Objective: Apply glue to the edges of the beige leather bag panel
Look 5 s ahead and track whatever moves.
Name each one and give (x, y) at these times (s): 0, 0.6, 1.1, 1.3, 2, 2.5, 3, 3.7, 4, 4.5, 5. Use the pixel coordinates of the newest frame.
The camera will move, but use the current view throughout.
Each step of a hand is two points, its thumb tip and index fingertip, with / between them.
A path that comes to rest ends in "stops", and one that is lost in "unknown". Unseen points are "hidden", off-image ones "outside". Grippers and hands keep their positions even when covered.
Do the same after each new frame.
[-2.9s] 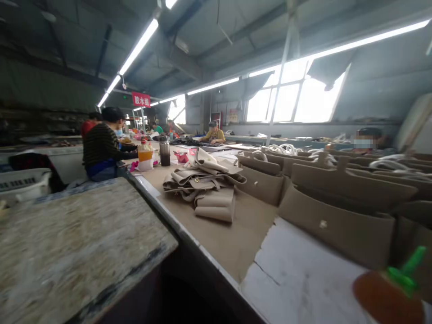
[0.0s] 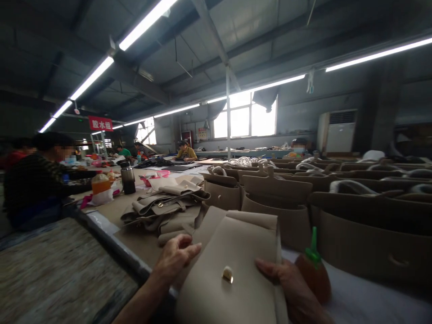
beige leather bag panel with gold clasp: (233, 268) (234, 295) (233, 292) (236, 289) (232, 270) (235, 277) (233, 289) (231, 284) stops
amber glue bottle with green nozzle: (313, 274) (313, 274) (313, 274) (313, 274) (335, 293) (358, 305) (391, 323) (332, 276) (323, 267) (328, 271) (360, 295)
left hand: (200, 241)/(193, 238) (230, 276)/(219, 259) (229, 265)/(223, 263) (234, 262)/(229, 263) (228, 259)/(229, 270) (233, 267)/(231, 269) (229, 269)/(224, 261) (223, 264)/(220, 260) (224, 263)/(221, 260) (225, 262)/(224, 255) unknown

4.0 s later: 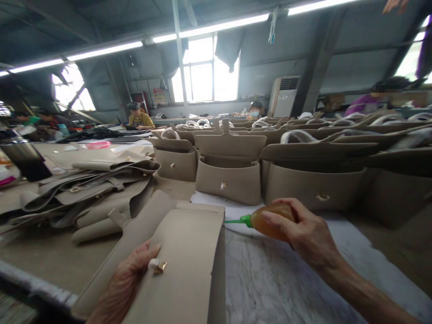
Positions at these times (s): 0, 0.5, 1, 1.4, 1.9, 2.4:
amber glue bottle with green nozzle: (271, 221) (275, 222) (300, 239) (273, 226) (269, 225) (273, 238)
left hand: (164, 247)/(165, 240) (165, 246)/(170, 232) unknown
right hand: (266, 210)/(272, 206) (270, 203)/(272, 208) (299, 237)/(292, 221) (266, 228)/(275, 213) (262, 228)/(270, 209) (269, 240)/(272, 220)

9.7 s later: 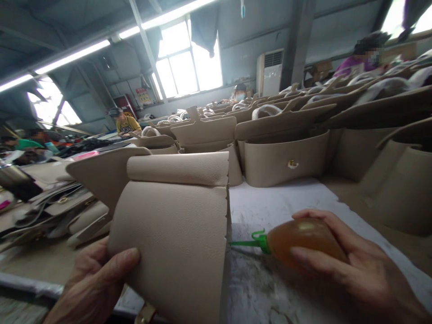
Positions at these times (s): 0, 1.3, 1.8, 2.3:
beige leather bag panel with gold clasp: (172, 232) (170, 239) (170, 240) (168, 249)
amber glue bottle with green nozzle: (304, 247) (305, 256) (302, 247) (309, 262)
left hand: (143, 247)/(139, 233) (138, 252)/(131, 237) (137, 256)/(131, 241) (135, 265)/(128, 246)
right hand: (295, 240)/(297, 223) (293, 252)/(297, 229) (291, 246)/(298, 220) (298, 261)/(302, 229)

